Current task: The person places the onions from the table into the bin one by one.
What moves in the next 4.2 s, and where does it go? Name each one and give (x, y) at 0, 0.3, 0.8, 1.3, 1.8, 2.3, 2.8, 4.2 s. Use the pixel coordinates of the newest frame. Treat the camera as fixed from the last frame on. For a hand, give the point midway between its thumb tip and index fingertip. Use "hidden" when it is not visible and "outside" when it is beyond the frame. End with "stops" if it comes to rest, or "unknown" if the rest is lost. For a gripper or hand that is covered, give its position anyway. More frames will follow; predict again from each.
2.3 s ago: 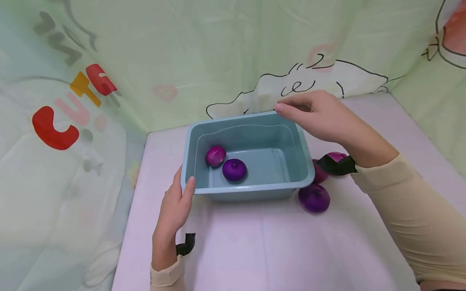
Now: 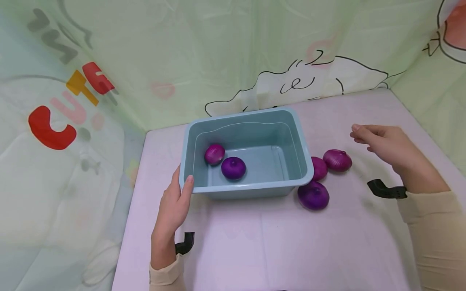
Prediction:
magenta onion with pale streaks: (337, 160) (337, 160) (337, 160) (337, 160) (337, 159) (337, 159) (344, 157) (341, 105)
right hand: (363, 130) (361, 137) (356, 146) (350, 152) (347, 157) (345, 160) (354, 157) (349, 106)

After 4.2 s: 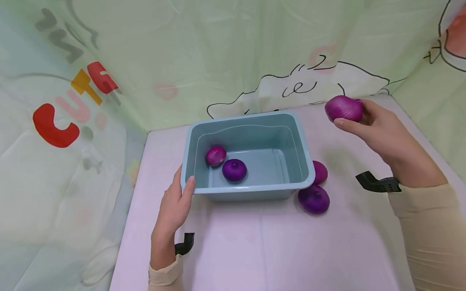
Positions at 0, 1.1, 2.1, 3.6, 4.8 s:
magenta onion with pale streaks: (344, 109) (270, 93) (225, 108) (207, 143) (203, 160)
right hand: (351, 111) (278, 96) (235, 111) (220, 148) (216, 166)

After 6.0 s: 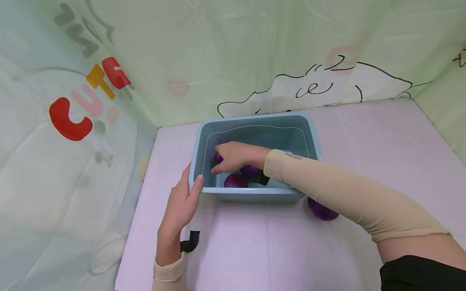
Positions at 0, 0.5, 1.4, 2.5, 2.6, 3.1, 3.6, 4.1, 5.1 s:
right hand: (224, 164) (224, 163) (229, 156) (264, 130) (272, 126) (315, 113) (347, 113) (356, 127) (342, 163)

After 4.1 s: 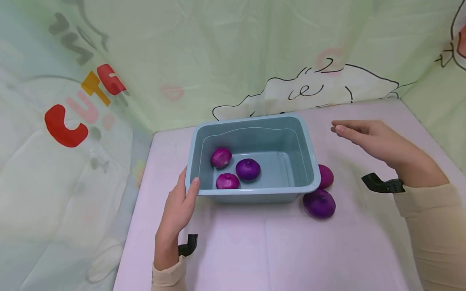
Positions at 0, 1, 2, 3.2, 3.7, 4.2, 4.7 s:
magenta onion with a short stem: (325, 176) (325, 176) (326, 173) (327, 172) (326, 171) (328, 170) (338, 160)
right hand: (345, 126) (334, 161) (327, 172) (327, 172) (326, 172) (330, 170) (344, 161)

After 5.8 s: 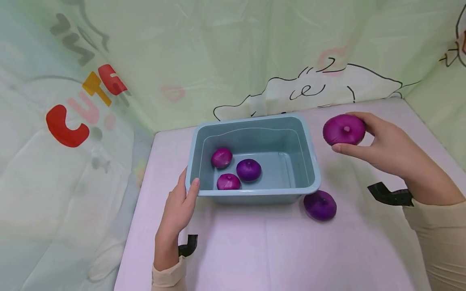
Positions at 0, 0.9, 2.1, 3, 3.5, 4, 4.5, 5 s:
magenta onion with a short stem: (344, 131) (295, 121) (237, 127) (218, 139) (213, 144) (210, 144) (211, 145) (220, 183)
right hand: (349, 132) (300, 122) (244, 129) (229, 144) (225, 148) (223, 151) stops

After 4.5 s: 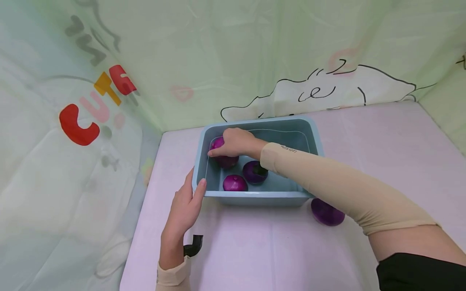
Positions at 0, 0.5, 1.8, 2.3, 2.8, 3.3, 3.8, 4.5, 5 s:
magenta onion with a short stem: (218, 145) (226, 184) stops
right hand: (229, 153) (230, 153) (233, 145) (240, 142) (257, 130) (298, 116) (338, 118) (355, 155) (342, 178)

